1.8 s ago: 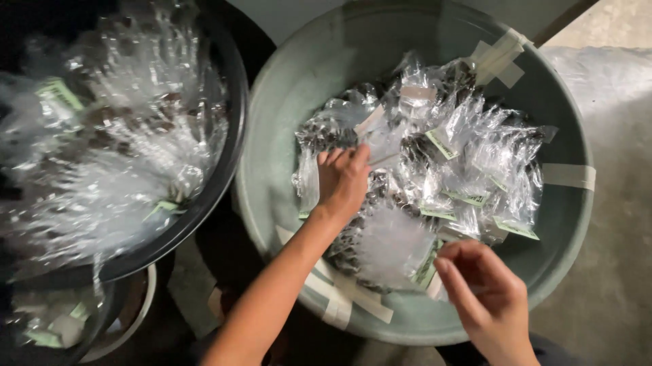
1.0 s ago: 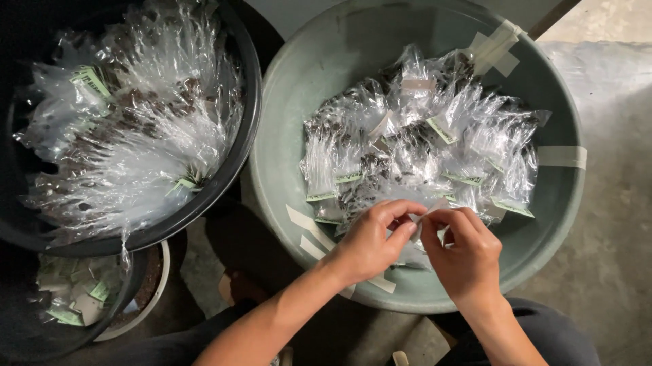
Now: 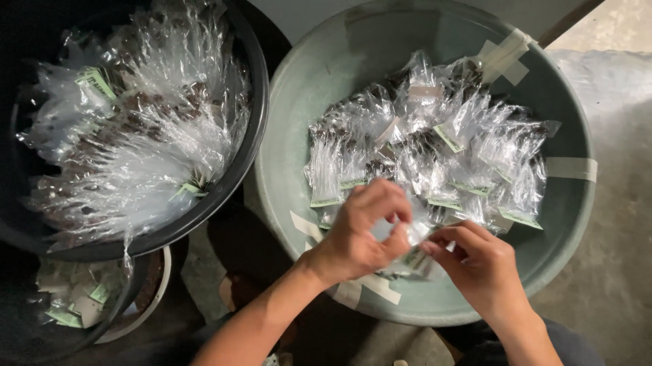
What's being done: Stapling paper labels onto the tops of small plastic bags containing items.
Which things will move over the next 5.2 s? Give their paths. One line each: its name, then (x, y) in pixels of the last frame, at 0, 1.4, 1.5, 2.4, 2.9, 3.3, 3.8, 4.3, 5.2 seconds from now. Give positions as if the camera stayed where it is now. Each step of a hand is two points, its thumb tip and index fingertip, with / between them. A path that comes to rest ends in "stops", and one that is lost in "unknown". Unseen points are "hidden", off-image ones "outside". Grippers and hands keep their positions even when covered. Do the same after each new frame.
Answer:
bunch of clear bags with green labels: (405, 244) (403, 245) (405, 251) (408, 245) (400, 215) (410, 213) (400, 232) (413, 243) (412, 239)
clear bag packet with cardboard header: (425, 86) (425, 86) (425, 86) (425, 86) (430, 74) (406, 93) (404, 182) (422, 201) hidden
clear bag packet with cardboard header: (377, 122) (411, 202) (414, 207) hidden hidden hidden hidden hidden hidden
left hand: (407, 230)/(407, 227) (403, 214)/(412, 219) (406, 220)/(415, 221) (415, 216)/(412, 215) (431, 105)/(443, 107) (402, 118)/(410, 114) (403, 196)/(409, 192) (417, 224)/(424, 224) (408, 211)/(405, 210)
right hand: (428, 251)/(431, 243) (433, 230)/(432, 232) (430, 230)/(428, 234) (431, 239)/(433, 231) (440, 267)/(436, 273) (434, 255)/(432, 263) (438, 228)/(441, 231) (430, 231)/(435, 218) (434, 285)/(434, 296)

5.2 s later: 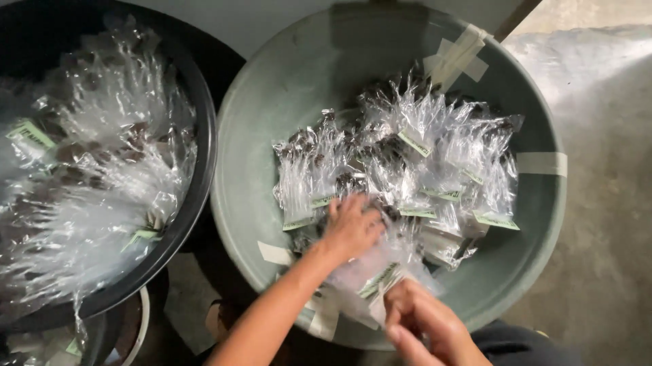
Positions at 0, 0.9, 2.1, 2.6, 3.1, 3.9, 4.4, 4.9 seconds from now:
bunch of clear bags with green labels: (369, 272) (367, 259) (381, 274) (384, 273) (370, 259) (371, 280) (373, 280) (370, 270)
clear bag packet with green label: (421, 132) (369, 159) hidden hidden hidden hidden hidden hidden
clear bag packet with green label: (441, 185) (441, 185) (441, 185) (441, 185) (403, 145) (376, 227) hidden hidden
left hand: (381, 224)/(379, 222) (363, 164)/(370, 162) (387, 267)/(388, 264) (395, 201)/(400, 213) (349, 150)/(359, 148) (378, 257)/(389, 244) (364, 252)/(361, 255) (378, 210)/(380, 218)
right hand: (392, 324)/(396, 334) (415, 266)/(415, 266) (400, 274)/(398, 260) (365, 350)/(365, 349) (382, 306)/(380, 309) (393, 257)/(394, 257) (399, 267)/(397, 253) (402, 313)/(397, 318)

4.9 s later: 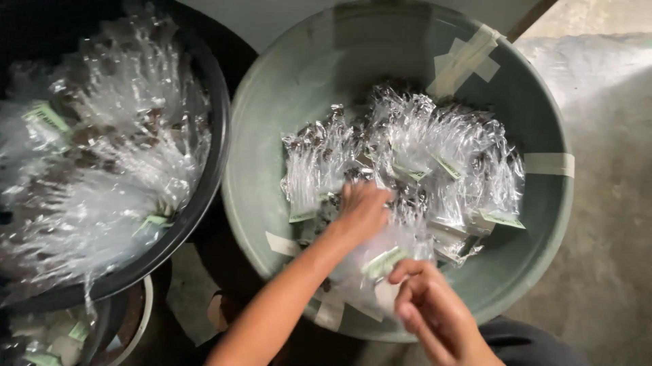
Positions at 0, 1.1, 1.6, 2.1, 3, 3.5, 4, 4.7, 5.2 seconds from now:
bunch of clear bags with green labels: (377, 264) (377, 248) (380, 269) (379, 264) (387, 275) (393, 277) (392, 260) (374, 246) (379, 270)
clear bag packet with green label: (450, 161) (450, 161) (450, 161) (450, 161) (450, 161) (450, 161) (450, 161) (392, 119) (386, 205)
left hand: (383, 208)/(384, 216) (364, 135)/(363, 131) (375, 234)/(384, 238) (356, 185)/(371, 187) (397, 241)/(403, 237) (411, 247)/(412, 243) (414, 192)/(426, 192) (373, 108)/(374, 107) (390, 228)/(399, 218)
right hand: (408, 307)/(402, 312) (431, 264)/(425, 267) (413, 248)/(415, 242) (425, 244)/(422, 242) (410, 245)/(415, 241) (421, 258)/(420, 240) (398, 317)/(396, 318) (409, 276)/(407, 269) (412, 228)/(410, 232)

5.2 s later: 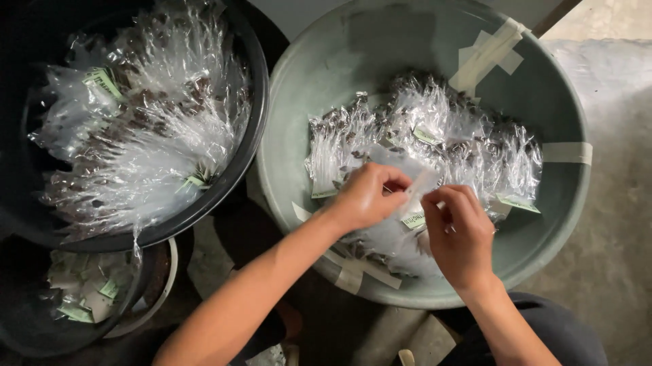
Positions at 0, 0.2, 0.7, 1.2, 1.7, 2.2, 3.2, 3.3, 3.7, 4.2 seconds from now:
bunch of clear bags with green labels: (397, 234) (400, 234) (403, 232) (401, 212) (420, 210) (402, 214) (368, 198) (363, 199) (372, 203) (368, 215)
left hand: (409, 199)/(417, 191) (417, 200)/(432, 189) (411, 198)/(413, 194) (415, 242)/(421, 148) (341, 180)/(364, 155) (425, 194)/(430, 197) (395, 193)/(405, 183) (395, 189)/(404, 175) (406, 208)/(413, 201) (395, 205)/(388, 216)
right hand: (431, 197)/(430, 199) (430, 196)/(428, 200) (419, 197)/(414, 194) (451, 176)/(446, 180) (468, 182)/(467, 187) (448, 184)/(456, 142) (412, 171)/(421, 179) (406, 176)/(406, 185) (407, 211)/(403, 197) (420, 204)/(414, 191)

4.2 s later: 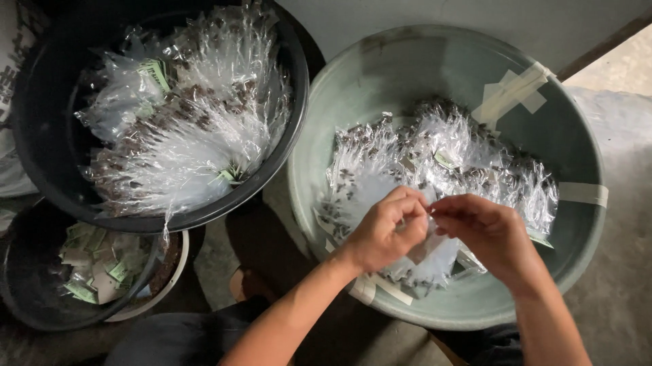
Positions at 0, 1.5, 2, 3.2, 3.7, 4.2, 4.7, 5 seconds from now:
bunch of clear bags with green labels: (392, 229) (390, 218) (382, 223) (378, 213) (348, 84) (94, 137) (130, 140) (112, 143)
left hand: (424, 221)/(414, 231) (425, 219)/(428, 216) (419, 228)/(415, 216) (417, 247)/(416, 248) (229, 109)/(199, 62) (95, 72)/(43, 64) (77, 103)/(67, 87) (5, 202)/(14, 204)
right hand: (442, 224)/(437, 211) (435, 214)/(429, 217) (434, 238)/(424, 240) (451, 250)/(426, 228) (375, 62)/(340, 71) (150, 156)/(150, 155) (216, 192)/(186, 160) (219, 196)/(201, 159)

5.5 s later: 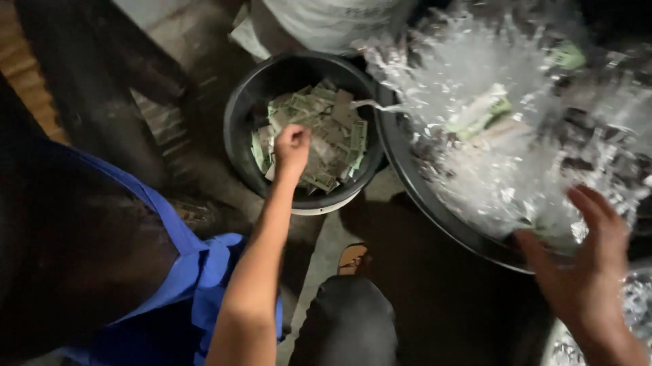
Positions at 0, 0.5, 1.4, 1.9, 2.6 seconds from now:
left hand: (309, 133)/(308, 134) outside outside outside outside
right hand: (521, 239)/(564, 195) outside outside outside outside

